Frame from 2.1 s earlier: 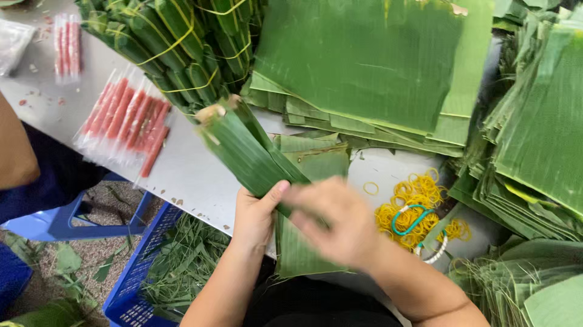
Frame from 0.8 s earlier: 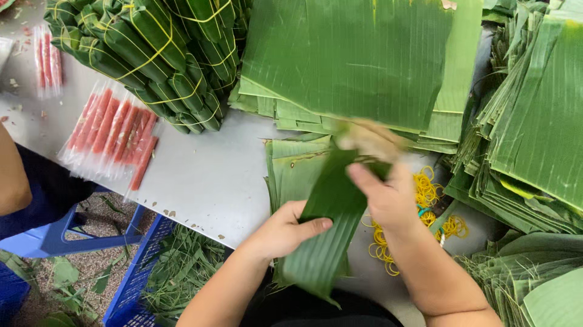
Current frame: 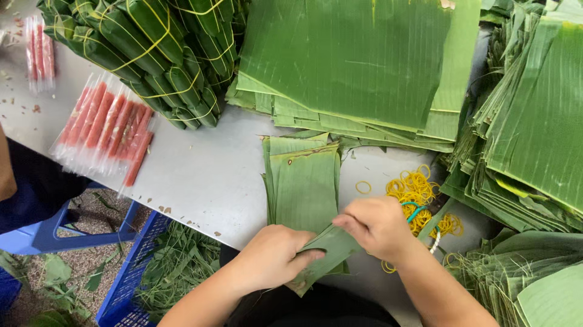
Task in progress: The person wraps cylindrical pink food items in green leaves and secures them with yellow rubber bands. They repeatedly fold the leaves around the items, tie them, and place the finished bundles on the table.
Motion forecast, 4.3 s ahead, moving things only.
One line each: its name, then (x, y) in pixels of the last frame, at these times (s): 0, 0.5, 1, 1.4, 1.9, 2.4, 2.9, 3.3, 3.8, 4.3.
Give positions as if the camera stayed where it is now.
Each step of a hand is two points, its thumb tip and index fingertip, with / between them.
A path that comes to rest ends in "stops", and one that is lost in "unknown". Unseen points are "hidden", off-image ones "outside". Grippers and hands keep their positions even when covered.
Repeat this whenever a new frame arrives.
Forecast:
dark green banana leaf strip: (326, 253) (312, 196) (303, 195) (306, 195) (306, 195) (305, 194) (306, 184) (305, 178) (303, 167) (301, 219)
pink meat stick in plastic: (138, 159) (138, 159) (144, 140) (199, 173) (303, 212) (305, 216) hidden hidden hidden hidden
left hand: (322, 258)/(313, 253) (311, 275)/(317, 249) (156, 152)/(143, 146) (204, 179)/(200, 159) (277, 211)/(286, 214) (298, 238)/(293, 218) (304, 216)/(303, 203) (297, 192)/(300, 178) (296, 183)/(299, 170) (310, 265)/(308, 249)
right hand: (337, 223)/(342, 218) (323, 228)/(306, 209) (305, 242)/(291, 219) (295, 246)/(293, 210) (334, 209)/(334, 222) (320, 240)/(318, 218) (317, 220)/(315, 204) (311, 201)/(310, 189) (309, 186)/(305, 171) (318, 235)/(311, 218)

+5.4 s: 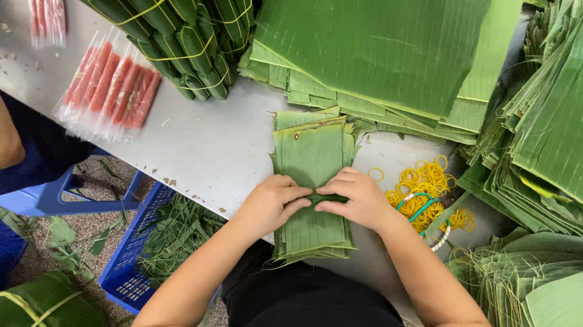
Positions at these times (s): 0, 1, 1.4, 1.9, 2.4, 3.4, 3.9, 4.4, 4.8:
banana leaf wrapper: (314, 191) (304, 136) (299, 150) (293, 196) (308, 214) (321, 210) (357, 236) (348, 227) (344, 233)
yellow rubber band: (375, 174) (375, 174) (375, 174) (375, 174) (375, 174) (375, 174) (375, 174) (374, 172) (323, 202)
left hand: (306, 205)/(309, 193) (306, 159)/(303, 138) (313, 162)/(306, 140) (305, 200)/(307, 179) (310, 256)/(307, 175) (320, 248)/(319, 191) (335, 268)/(339, 203) (337, 267)/(326, 191) (335, 263)/(322, 190)
right hand: (317, 211)/(318, 192) (323, 158)/(313, 140) (322, 165)/(315, 136) (315, 231)/(306, 193) (321, 246)/(317, 204) (340, 218)/(335, 189) (346, 207)/(342, 209) (373, 178)/(377, 175) (333, 209)/(337, 202)

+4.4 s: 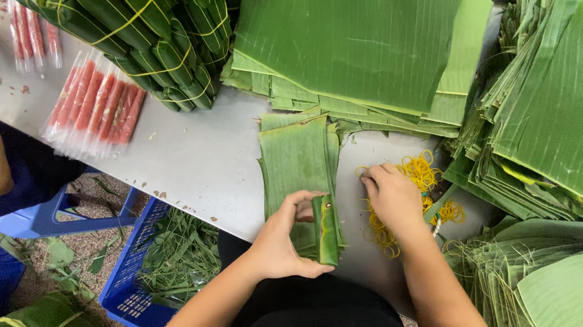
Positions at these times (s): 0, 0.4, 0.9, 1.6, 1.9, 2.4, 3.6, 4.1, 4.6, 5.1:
banana leaf wrapper: (325, 230) (324, 235) (302, 218) (293, 198) (248, 170) (300, 186) (215, 123) (213, 124) (210, 125) (206, 127)
yellow rubber band: (362, 172) (310, 205) (298, 205) (281, 205) (294, 208) (299, 191) hidden hidden hidden hidden
large banana leaf sheet: (344, 44) (344, 44) (344, 44) (344, 44) (344, 44) (344, 44) (363, 36) (375, 59) (398, 39) (336, 16)
banana leaf piece with yellow-brown edge: hidden hidden hidden hidden hidden hidden (272, 30) (284, 77) (178, 49) (128, 115)
left hand: (328, 269)/(314, 193) (327, 265)/(311, 193) (296, 259)/(307, 186) (283, 233)/(307, 170) (272, 197)/(243, 142) (315, 221)/(285, 156) (244, 162)/(225, 140) (260, 69)/(279, 71) (230, 92)/(222, 80) (63, 177)/(59, 144)
right hand: (362, 177)/(366, 174) (322, 211)/(325, 204) (322, 200)/(318, 198) (294, 237)/(302, 232) (343, 254)/(326, 247) (316, 214)/(299, 200) (317, 69)/(317, 56) (347, 130)/(342, 120) (380, 104)/(372, 66) (355, 58)/(346, 41)

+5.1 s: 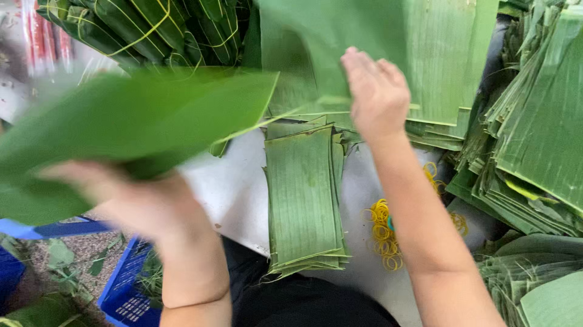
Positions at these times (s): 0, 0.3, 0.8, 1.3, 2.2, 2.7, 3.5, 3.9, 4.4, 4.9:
large banana leaf sheet: (342, 32) (437, 42) (419, 53) stops
banana leaf piece with yellow-brown edge: (137, 127) (119, 148) (291, 169) (305, 201) (302, 264) (318, 178) (298, 189) stops
bunch of pink meat sticks in plastic: (100, 120) (100, 120) (100, 120) (100, 120) (100, 120) (100, 120) (100, 120) (109, 116) (110, 132) (121, 133)
left hand: (73, 189)/(70, 156) (107, 181)/(78, 160) (284, 188)/(292, 189) (312, 220)/(323, 207) (311, 246)/(314, 239) (176, 152)/(165, 136) (130, 179)/(113, 177) (124, 102)/(79, 78) (148, 130)/(135, 131) (168, 191)/(156, 189)
right hand: (360, 72)/(351, 56) (371, 74)/(382, 36) (320, 169)/(315, 156) (325, 195)/(336, 166) (302, 237)/(320, 229) (323, 212)/(314, 193) (301, 233)/(281, 210) stops

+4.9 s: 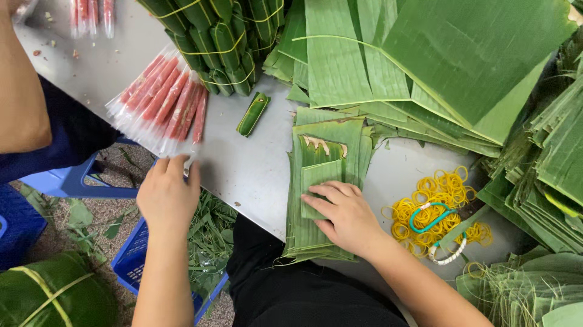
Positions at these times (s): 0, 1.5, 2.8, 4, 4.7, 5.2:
banana leaf piece with yellow-brown edge: (322, 178) (322, 178) (321, 170) (322, 195) (326, 185) (326, 169)
pink meat stick in plastic: (199, 121) (324, 198) hidden hidden hidden hidden
banana leaf wrapper: (308, 232) (308, 232) (308, 232) (347, 166) (334, 175) (334, 160)
left hand: (194, 164)/(182, 161) (303, 200)/(297, 201) (314, 252)/(320, 229) (306, 240)/(310, 231) (325, 206)/(323, 192) (321, 178)/(317, 167)
right hand: (317, 223)/(303, 197) (342, 201)/(353, 204) (331, 192)/(324, 176) (343, 242)/(327, 207) (334, 205)/(334, 191) (332, 179)/(333, 166)

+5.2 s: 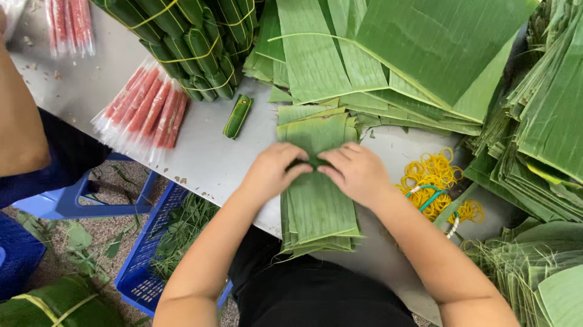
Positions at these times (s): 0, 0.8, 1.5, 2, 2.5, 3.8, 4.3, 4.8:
banana leaf wrapper: (314, 150) (312, 139) (318, 219) (309, 216) hidden (341, 220) (333, 219) (321, 207)
yellow rubber band: hidden hidden hidden hidden hidden hidden (387, 180) (326, 208)
left hand: (310, 171)/(305, 160) (315, 150)/(309, 128) (313, 218)/(317, 204) (311, 243)/(301, 182) (307, 230)/(329, 218) (336, 259)/(317, 193) (325, 262)/(315, 188) (319, 239)/(304, 176)
right hand: (322, 171)/(321, 158) (324, 149)/(321, 126) (316, 246)/(311, 201) (311, 249)/(300, 205) (300, 248)/(301, 232) (395, 167)/(393, 160) (392, 184)/(394, 178) (338, 209)/(331, 212)

